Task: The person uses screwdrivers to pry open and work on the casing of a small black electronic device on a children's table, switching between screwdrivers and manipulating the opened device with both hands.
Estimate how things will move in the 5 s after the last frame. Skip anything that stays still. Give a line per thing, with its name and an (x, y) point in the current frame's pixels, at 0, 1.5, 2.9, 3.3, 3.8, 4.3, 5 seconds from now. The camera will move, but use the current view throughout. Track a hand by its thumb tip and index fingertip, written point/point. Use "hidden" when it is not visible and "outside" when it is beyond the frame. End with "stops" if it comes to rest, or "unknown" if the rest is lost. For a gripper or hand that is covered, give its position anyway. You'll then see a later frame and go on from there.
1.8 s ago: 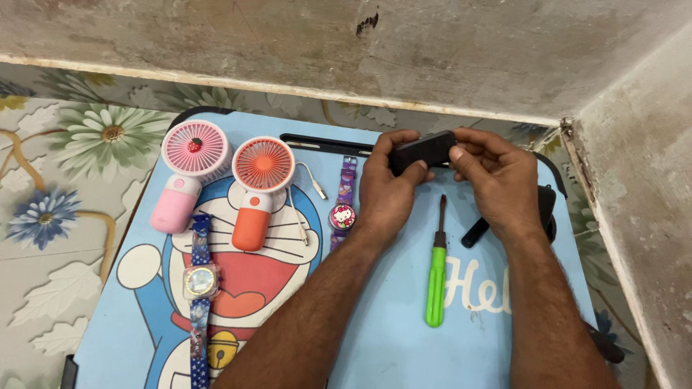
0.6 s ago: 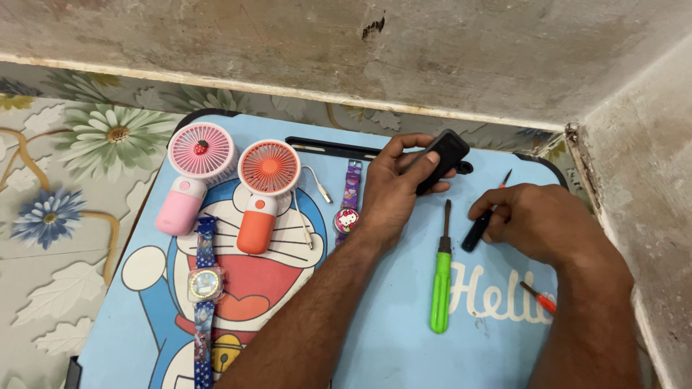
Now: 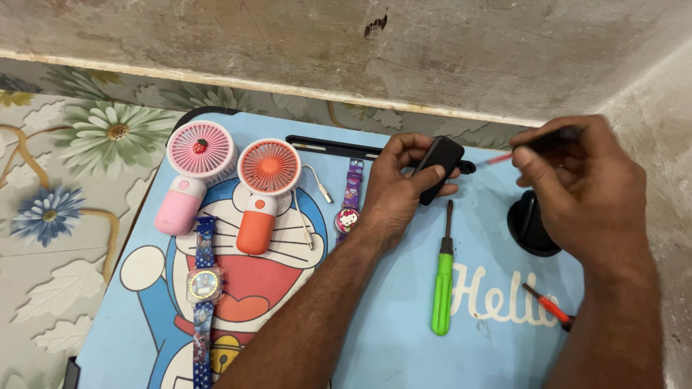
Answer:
small black electronic device: (438, 169) (430, 167) (426, 169) (426, 169) (424, 162) (420, 155) (421, 156)
black-handled screwdriver with orange-red shaft: (519, 151) (518, 151) (503, 149) (503, 149) (508, 149) (502, 169) (497, 168)
left hand: (441, 168)/(432, 143) (437, 162)/(439, 134) (432, 164)/(433, 136) (432, 164)/(435, 136) (433, 159)/(431, 131) (433, 159)/(435, 129) (432, 162)/(436, 127)
right hand: (520, 152)/(537, 137) (520, 137)/(569, 144) (509, 127)/(547, 141) (509, 129)/(546, 135) (504, 132)/(530, 132) (487, 173)/(496, 152) (485, 165)/(490, 162)

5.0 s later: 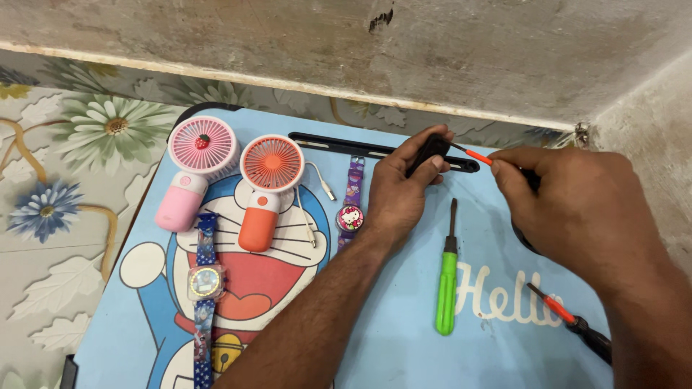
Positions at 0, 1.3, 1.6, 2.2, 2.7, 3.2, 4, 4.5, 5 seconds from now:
black-handled screwdriver with orange-red shaft: (508, 170) (507, 178) (506, 179) (509, 184) (511, 179) (510, 181) (516, 186) (515, 187) (519, 178)
left hand: (440, 163)/(443, 127) (442, 164)/(447, 131) (442, 165)/(449, 132) (440, 158)/(443, 134) (443, 156)/(450, 134) (442, 163)/(451, 139) (447, 164)/(456, 139) (447, 164)/(456, 137) (441, 157)/(446, 136)
right hand: (495, 166)/(500, 163) (491, 176)/(494, 170) (497, 185)/(498, 171) (498, 199)/(502, 174) (502, 179)/(498, 167) (504, 182)/(501, 170) (506, 184)/(508, 176) (510, 187)/(507, 183) (518, 187)/(524, 168)

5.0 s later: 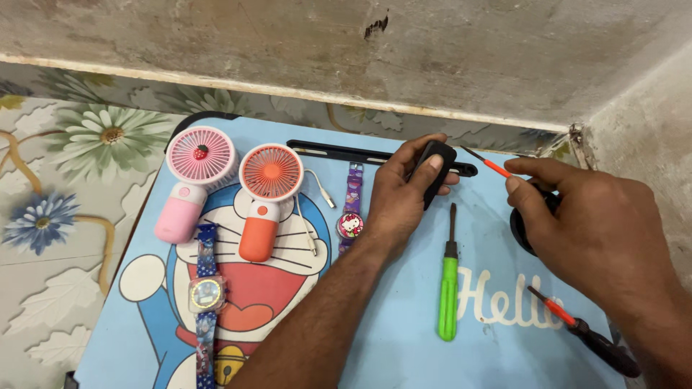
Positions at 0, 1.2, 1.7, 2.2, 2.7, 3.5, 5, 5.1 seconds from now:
small black electronic device: (431, 172) (437, 170) (437, 171) (450, 169) (456, 168) (449, 174) (439, 177) (439, 177)
black-handled screwdriver with orange-red shaft: (517, 180) (507, 183) (520, 191) (525, 153) (544, 150) (530, 146) (514, 193) (516, 193)
left hand: (439, 159)/(444, 139) (451, 171)/(451, 148) (446, 163)/(449, 140) (457, 168)/(461, 149) (462, 173)/(468, 157) (462, 170)/(459, 145) (456, 175)/(432, 144) (457, 174)/(428, 146)
right hand: (516, 189)/(521, 170) (506, 193)/(501, 181) (509, 192)/(505, 169) (525, 193)/(520, 134) (529, 158)/(527, 131) (509, 150)/(499, 140) (484, 208)/(487, 175) (483, 209)/(488, 175)

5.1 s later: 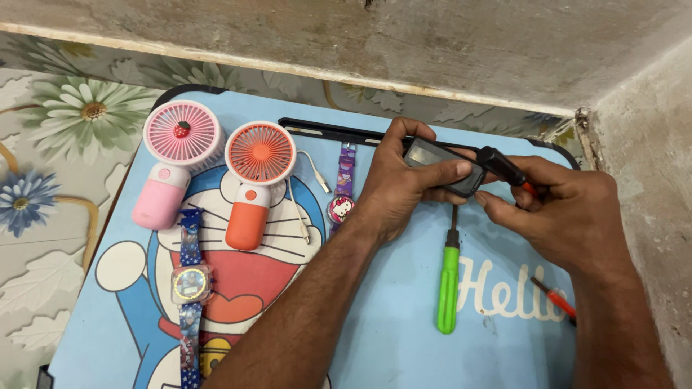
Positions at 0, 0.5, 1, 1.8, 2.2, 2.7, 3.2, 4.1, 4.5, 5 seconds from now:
small black electronic device: (443, 166) (444, 165) (449, 151) (448, 151) (449, 152) (448, 155) (447, 157) (447, 153) (453, 161) (450, 161)
black-handled screwdriver with orange-red shaft: (524, 185) (526, 186) (637, 158) (603, 166) (603, 166) (601, 168) (592, 177) (594, 170) (594, 163) (577, 170)
left hand: (464, 164)/(433, 134) (462, 162)/(432, 131) (472, 178)/(460, 128) (473, 178)/(460, 130) (477, 182)/(471, 127) (478, 186)/(475, 129) (475, 186)/(475, 135) (476, 180)/(471, 126) (479, 188)/(480, 135) (477, 185)/(474, 135)
right hand: (488, 201)/(495, 166) (485, 199)/(489, 163) (648, 147)/(566, 140) (513, 155)/(509, 151) (515, 154)/(508, 151) (511, 157)/(507, 155) (499, 159)/(503, 158) (504, 150)/(507, 150) (504, 163)/(505, 162) (500, 159)/(497, 160)

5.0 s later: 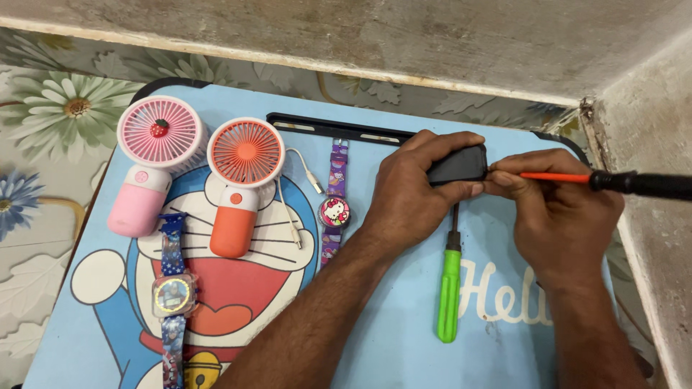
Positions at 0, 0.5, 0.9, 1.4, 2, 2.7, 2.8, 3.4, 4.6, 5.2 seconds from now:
black-handled screwdriver with orange-red shaft: (591, 179) (566, 212) (564, 210) (607, 182) (603, 181) (598, 177) (594, 182) (537, 222) (596, 210) (597, 195)
left hand: (483, 193)/(480, 139) (482, 185)/(473, 132) (482, 184)/(470, 132) (483, 188)/(475, 133) (483, 189)/(476, 135) (482, 194)/(480, 141) (483, 192)/(479, 139) (476, 179)/(462, 133) (479, 178)/(462, 130) (478, 177)/(466, 127)
right hand: (507, 165)/(505, 166) (501, 168)/(499, 173) (491, 168)/(498, 172) (516, 158)/(505, 160) (510, 163)/(517, 164) (508, 168)/(510, 172) (506, 167)/(509, 171) (483, 164)/(492, 178) (518, 156)/(532, 159) (532, 160)/(508, 159)

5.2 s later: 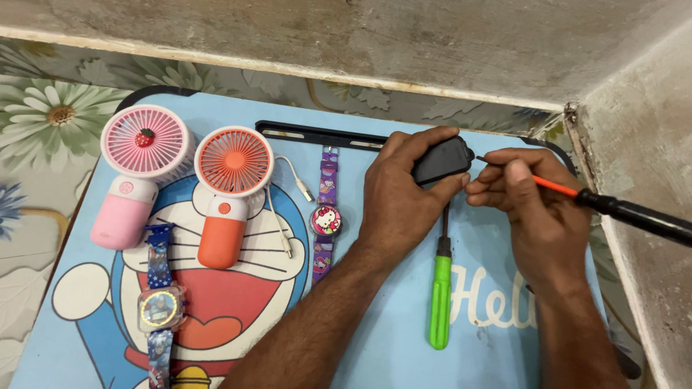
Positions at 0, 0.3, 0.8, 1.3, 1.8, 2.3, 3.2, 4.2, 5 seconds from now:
small black electronic device: (441, 161) (441, 163) (441, 166) (444, 169) (436, 166) (434, 163) (447, 168) (448, 180) (449, 184)
black-handled screwdriver with orange-red shaft: (580, 196) (589, 179) (579, 177) (574, 179) (549, 198) (542, 199) (546, 168) (526, 172) (526, 174)
left hand: (465, 179)/(453, 130) (472, 185)/(455, 132) (470, 188)/(457, 137) (471, 193)/(461, 145) (458, 179)/(446, 136) (454, 176)/(440, 131) (478, 193)/(470, 141) (468, 203)/(468, 157) (464, 206)/(469, 164)
right hand: (517, 162)/(494, 161) (516, 157)/(497, 160) (506, 160)/(490, 168) (500, 167)/(490, 173) (483, 167)/(476, 167) (478, 160)/(474, 161) (514, 180)/(485, 160) (481, 187)/(483, 185) (480, 195)/(482, 192)

